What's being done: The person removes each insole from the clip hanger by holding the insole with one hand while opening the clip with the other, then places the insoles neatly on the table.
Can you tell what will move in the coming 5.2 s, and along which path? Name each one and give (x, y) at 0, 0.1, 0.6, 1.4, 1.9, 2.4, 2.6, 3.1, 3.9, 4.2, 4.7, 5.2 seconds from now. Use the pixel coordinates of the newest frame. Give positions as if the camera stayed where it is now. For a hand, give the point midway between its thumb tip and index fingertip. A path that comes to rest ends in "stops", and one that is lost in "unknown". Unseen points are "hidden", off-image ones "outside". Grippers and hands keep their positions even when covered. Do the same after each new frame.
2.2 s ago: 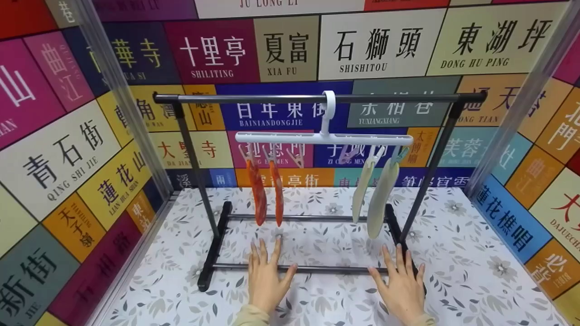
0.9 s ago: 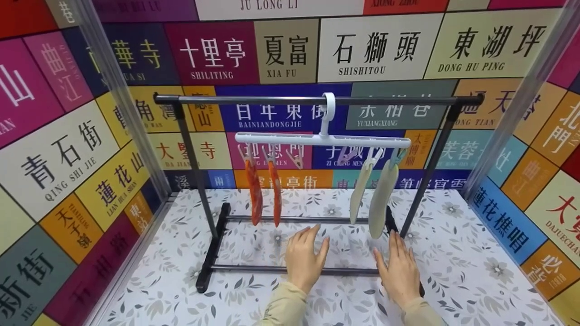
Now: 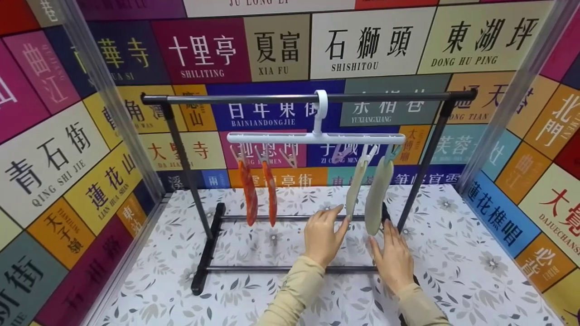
blue and pale green insole: (377, 195) (377, 195) (377, 195) (377, 195) (377, 195) (377, 195) (377, 195) (392, 207) (394, 202) (397, 202) (390, 207) (399, 210)
left hand: (351, 207) (353, 206) (368, 198) (388, 180) (397, 168) (403, 159) (403, 157) (398, 157) (395, 161) (397, 161) (399, 161) (401, 164)
right hand: (384, 225) (384, 224) (384, 222) (384, 214) (385, 213) (382, 216) (381, 215) (386, 217) (388, 225) (389, 226) (388, 229) (389, 232)

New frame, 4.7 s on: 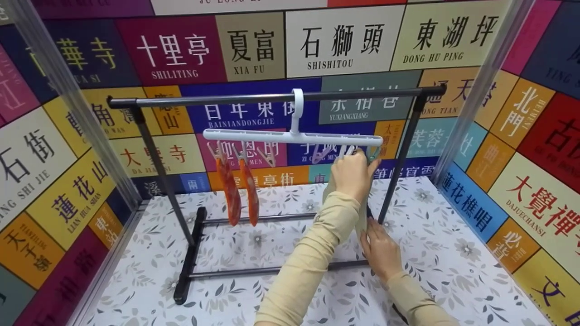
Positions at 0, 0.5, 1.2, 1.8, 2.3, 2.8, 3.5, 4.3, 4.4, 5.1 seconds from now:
blue and pale green insole: (363, 206) (365, 207) (365, 210) (369, 216) (370, 218) (371, 218) (381, 235) (398, 243) (402, 245) (426, 249)
left hand: (377, 156) (379, 159) (376, 161) (381, 160) (378, 158) (371, 175) (336, 201) (323, 213) (322, 214) (318, 221)
right hand: (370, 223) (370, 226) (374, 231) (385, 238) (385, 237) (391, 238) (405, 248) (428, 258) (432, 260) (452, 262)

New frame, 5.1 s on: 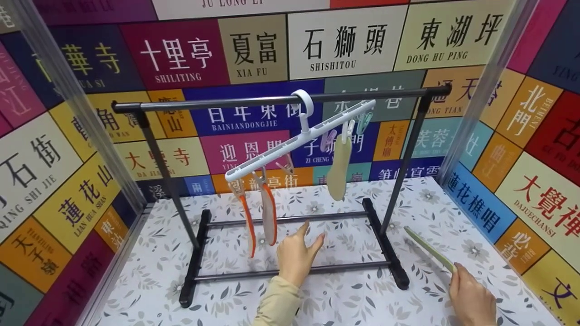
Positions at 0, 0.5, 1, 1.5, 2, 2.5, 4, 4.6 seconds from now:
blue and pale green insole: (432, 251) (428, 254) (426, 262) (427, 263) (432, 265) stops
left hand: (322, 223) (320, 224) (320, 226) (320, 226) (324, 215) (329, 199) (337, 165) (343, 158)
right hand: (460, 264) (452, 263) (439, 270) (431, 267) (407, 252) (389, 237) (364, 207) (356, 197)

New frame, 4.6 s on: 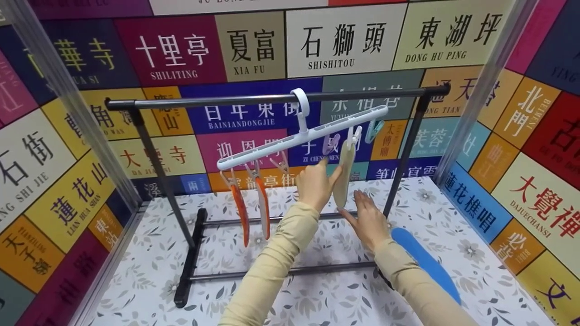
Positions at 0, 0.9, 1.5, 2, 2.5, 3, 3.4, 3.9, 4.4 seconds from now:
blue and pale green insole: (343, 176) (346, 177) (348, 181) (350, 186) (352, 192) (351, 195) (349, 201) stops
white clip hanger: (304, 137) (304, 137) (303, 137) (303, 138) (302, 138) (303, 139) (303, 138) (317, 136) (317, 136)
left hand: (341, 158) (351, 157) (357, 156) (363, 151) (367, 149) (365, 150) (366, 151) (365, 155) (358, 159)
right hand: (353, 197) (349, 186) (354, 191) (357, 195) (360, 200) (360, 203) (362, 210) stops

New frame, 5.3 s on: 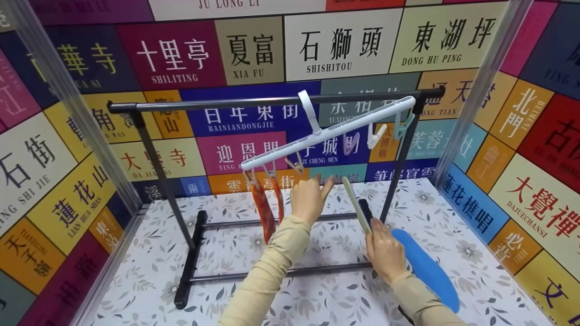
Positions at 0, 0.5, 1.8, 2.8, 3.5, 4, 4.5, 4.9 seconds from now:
blue and pale green insole: (356, 206) (360, 215) (404, 249) (421, 257) (418, 257) (424, 264) stops
left hand: (333, 173) (329, 184) (324, 212) (313, 227) (310, 231) (299, 231) (287, 230) (272, 217)
right hand: (375, 222) (380, 230) (431, 259) (438, 252) (423, 257) (407, 247) (389, 242) (373, 238)

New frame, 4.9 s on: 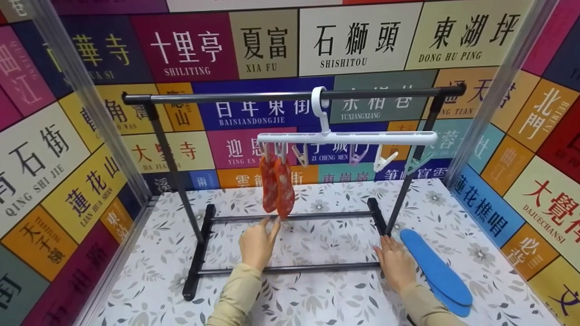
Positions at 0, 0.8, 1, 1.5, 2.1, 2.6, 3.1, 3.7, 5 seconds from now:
left hand: (281, 213) (272, 178) (270, 171) (272, 160) (272, 155) (278, 152) (280, 150) (285, 151) (281, 157)
right hand: (383, 238) (335, 228) (327, 226) (314, 215) (304, 205) (299, 198) (291, 196) (283, 199) (294, 205)

